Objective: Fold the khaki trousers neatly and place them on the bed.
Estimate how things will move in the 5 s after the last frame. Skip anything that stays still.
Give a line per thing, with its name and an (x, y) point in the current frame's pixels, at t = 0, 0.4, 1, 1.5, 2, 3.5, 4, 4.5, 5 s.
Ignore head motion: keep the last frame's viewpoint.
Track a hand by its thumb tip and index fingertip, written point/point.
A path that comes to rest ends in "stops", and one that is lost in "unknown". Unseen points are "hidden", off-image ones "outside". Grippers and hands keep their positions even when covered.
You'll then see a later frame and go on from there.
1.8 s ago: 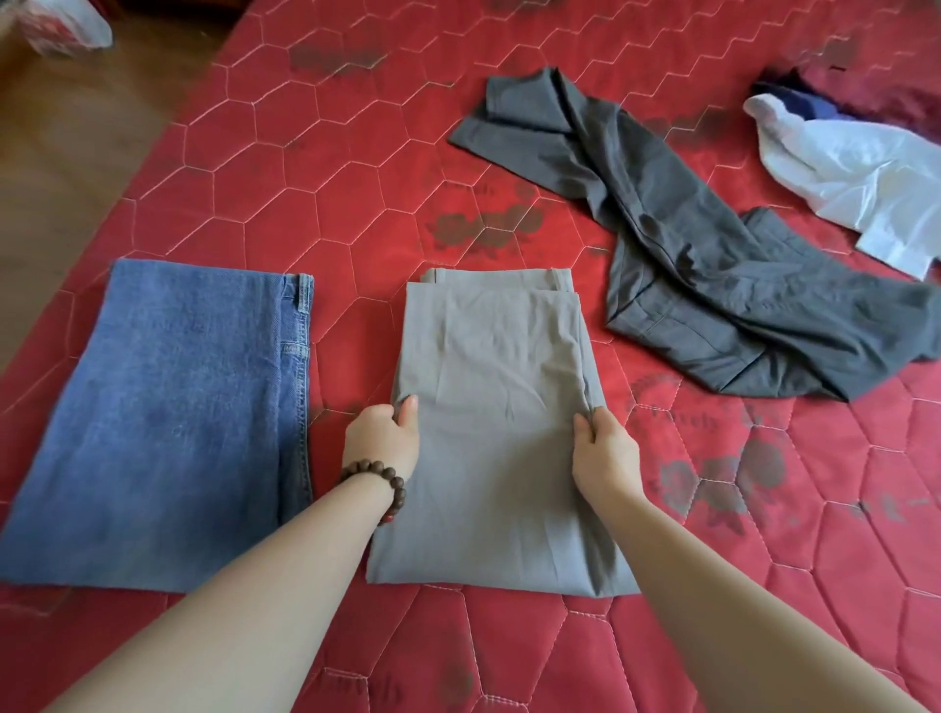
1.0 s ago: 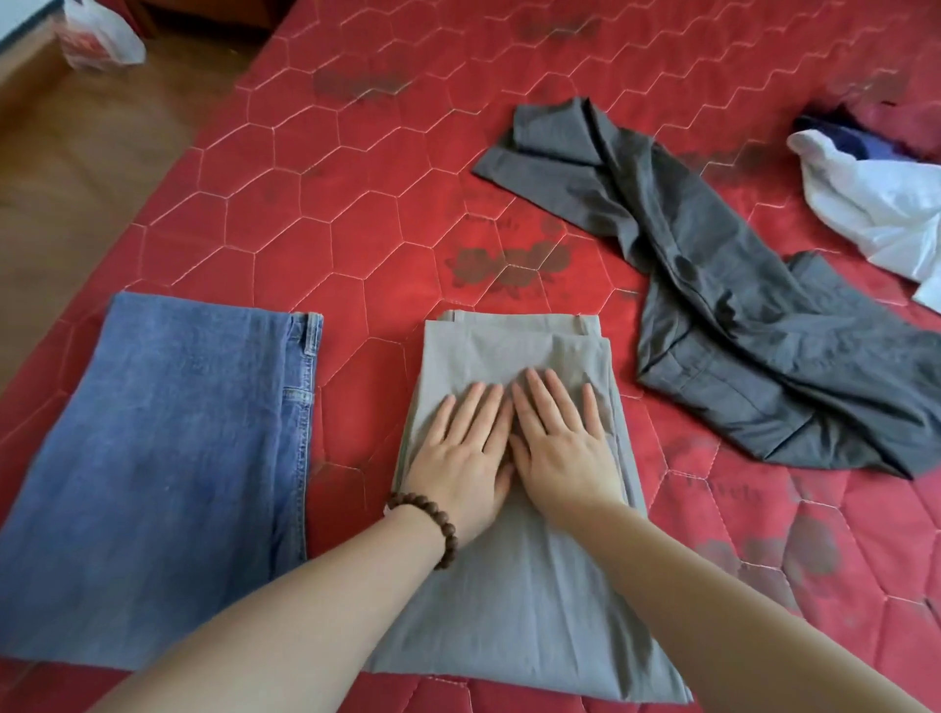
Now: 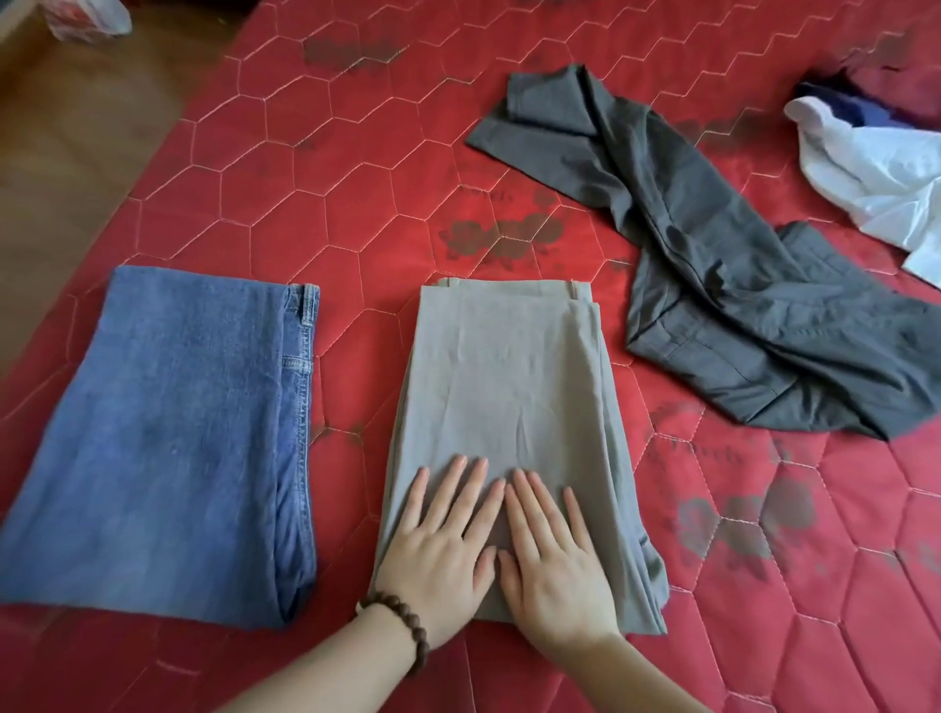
khaki trousers: (512, 434) (512, 434) (502, 448) (442, 498) (420, 516) (420, 516) (507, 339) (245, 298) (274, 317)
folded blue jeans: (184, 438) (184, 438) (184, 438) (184, 438) (204, 432) (462, 500) (461, 501) (224, 504) (246, 494)
left hand: (490, 548)/(491, 483) (466, 529)/(469, 464) (429, 491)/(427, 442) (365, 552)/(365, 488) (130, 513)/(82, 446) (385, 546)/(380, 477) (384, 526)/(324, 438) (126, 558)/outside (164, 550)/(103, 476)
right hand: (504, 547)/(510, 490) (565, 526)/(568, 470) (566, 517)/(583, 463) (509, 568)/(540, 509) (226, 515)/(255, 431) (547, 577)/(521, 505) (523, 532)/(569, 456) (301, 535)/(320, 447) (244, 562)/(279, 481)

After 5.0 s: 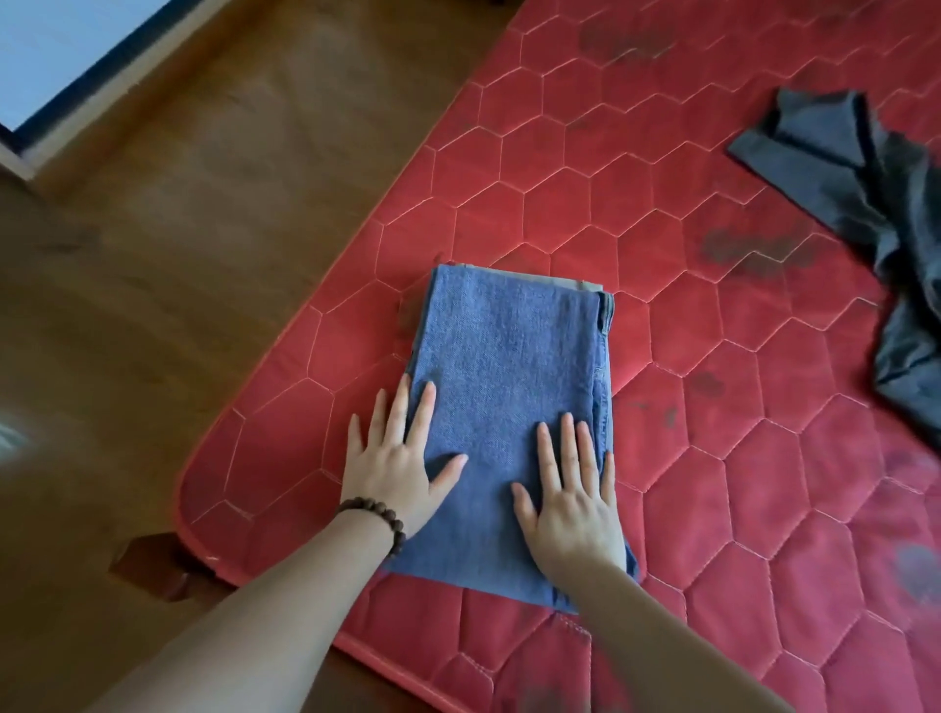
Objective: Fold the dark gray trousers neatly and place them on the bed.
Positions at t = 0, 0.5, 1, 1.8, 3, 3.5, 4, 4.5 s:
khaki trousers: (566, 282) (598, 374) (598, 374) (598, 374) (598, 374) hidden hidden hidden
folded blue jeans: (503, 426) (512, 400) (512, 400) (512, 400) (512, 400) hidden hidden hidden
dark gray trousers: (890, 221) (890, 221) (890, 221) outside hidden hidden hidden hidden
left hand: (461, 453)/(421, 380) (577, 479)/(557, 412) (917, 493)/(921, 422) (893, 440)/(911, 422) unknown
right hand: (518, 482)/(547, 424) (644, 509)/(656, 447) outside outside unknown

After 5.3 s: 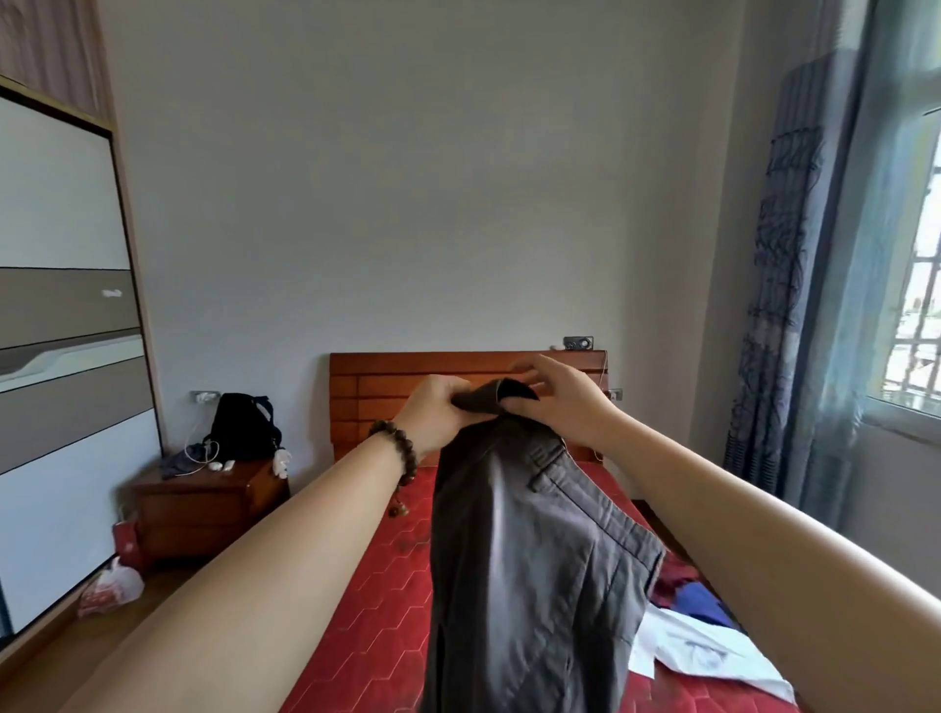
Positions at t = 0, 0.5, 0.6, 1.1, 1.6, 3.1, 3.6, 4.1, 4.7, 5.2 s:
dark gray trousers: (522, 566) (512, 569) (512, 564) (499, 540) (435, 524) (457, 533) (450, 493) (446, 463) (393, 478) (386, 516)
left hand: (497, 415)/(485, 417) (479, 418)/(475, 380) (481, 380)/(476, 346) (486, 359)/(487, 353) (374, 289)/(363, 311) (419, 379)/(440, 402) (406, 357)/(412, 356) (378, 370)/(385, 369) (326, 309)/(335, 308) (339, 341)/(344, 342)
right hand: (503, 404)/(505, 373) (529, 376)/(514, 377) (511, 373)/(481, 372) (517, 426)/(512, 420) (532, 509)/(534, 493) (480, 395)/(467, 401) (497, 380)/(553, 340) (497, 332)/(490, 326) (450, 446)/(461, 424) (422, 442)/(444, 419)

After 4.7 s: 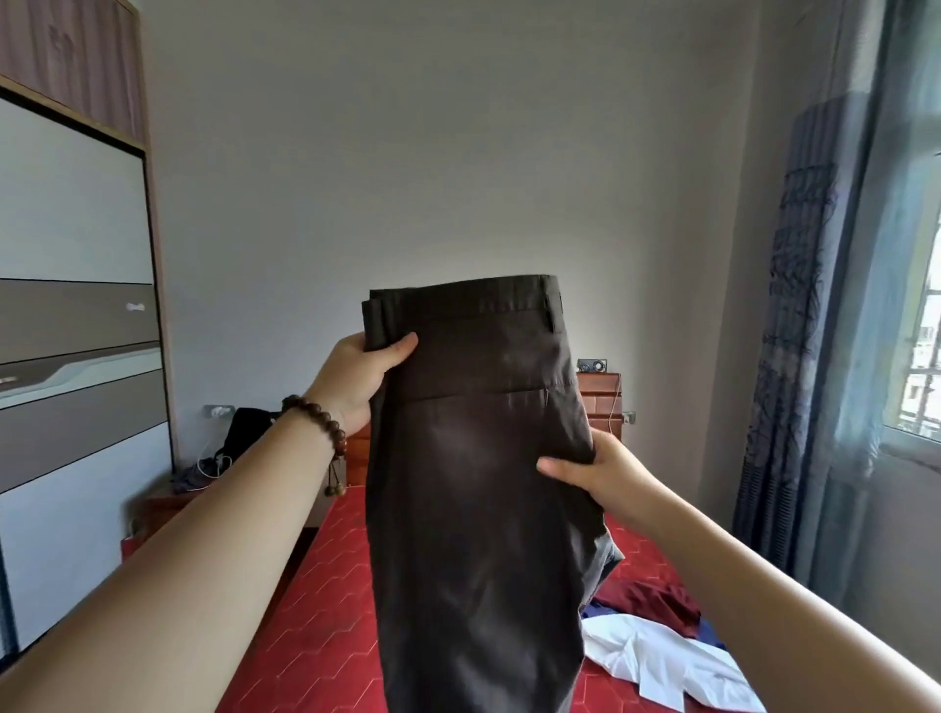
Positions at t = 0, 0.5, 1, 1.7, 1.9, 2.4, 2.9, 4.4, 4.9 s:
dark gray trousers: (478, 500) (484, 534) (490, 537) outside outside outside outside outside outside
left hand: (417, 334)/(422, 332) (427, 365)/(430, 365) (413, 352)/(422, 353) (512, 402)/(504, 430) (525, 492)/(460, 496) (455, 598)/(449, 592) (438, 590)/(436, 598) outside (431, 694)/(408, 682)
right hand: (533, 469)/(534, 447) (516, 465)/(522, 442) (552, 357)/(547, 352) outside/(928, 434) outside (604, 607)/(616, 579) (535, 609)/(541, 590) outside (492, 689)/(508, 663)

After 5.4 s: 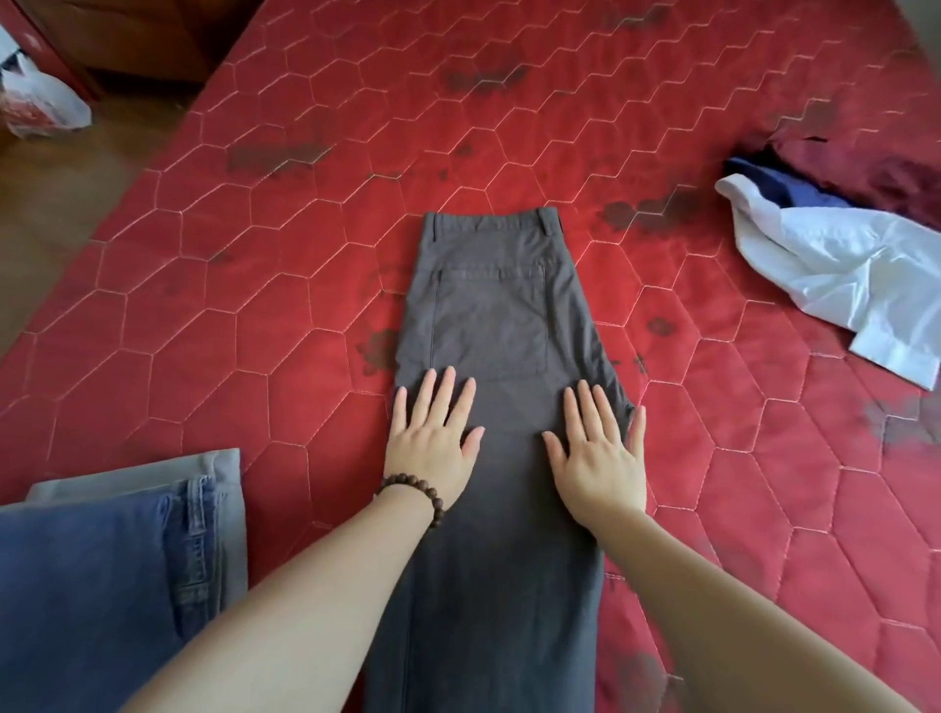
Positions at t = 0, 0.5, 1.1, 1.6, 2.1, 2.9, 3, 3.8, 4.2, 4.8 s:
dark gray trousers: (503, 470) (503, 470) (503, 470) (503, 470) (497, 493) (491, 570) (491, 577) (483, 644) (484, 630) (497, 525)
left hand: (474, 425)/(464, 377) (484, 608)/(481, 543) outside outside outside outside outside outside outside outside
right hand: (549, 430)/(572, 389) (505, 590)/(510, 529) outside outside outside outside outside outside outside outside

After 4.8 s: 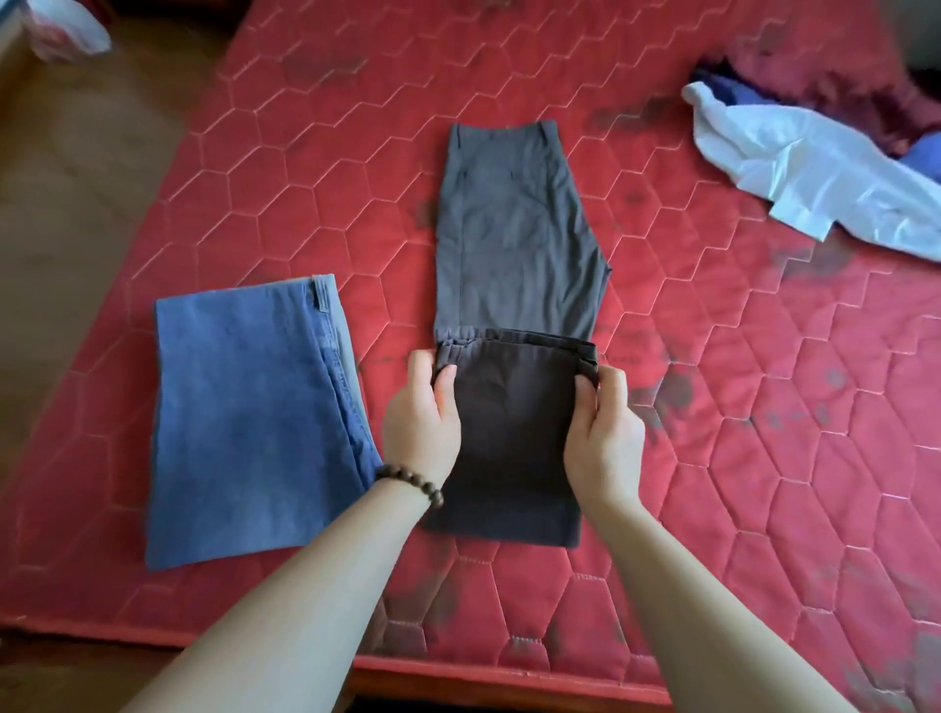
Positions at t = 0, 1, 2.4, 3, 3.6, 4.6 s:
dark gray trousers: (515, 331) (507, 320) (509, 304) stops
left hand: (443, 364)/(435, 373) (453, 269)/(448, 274) (487, 395)/(492, 366) (449, 426)/(475, 392) (424, 476)/(478, 450) (446, 299)/(464, 310)
right hand: (582, 380)/(583, 382) (534, 280)/(544, 288) (501, 388)/(502, 355) (541, 441)/(521, 404) (609, 495)/(550, 457) (566, 304)/(569, 310)

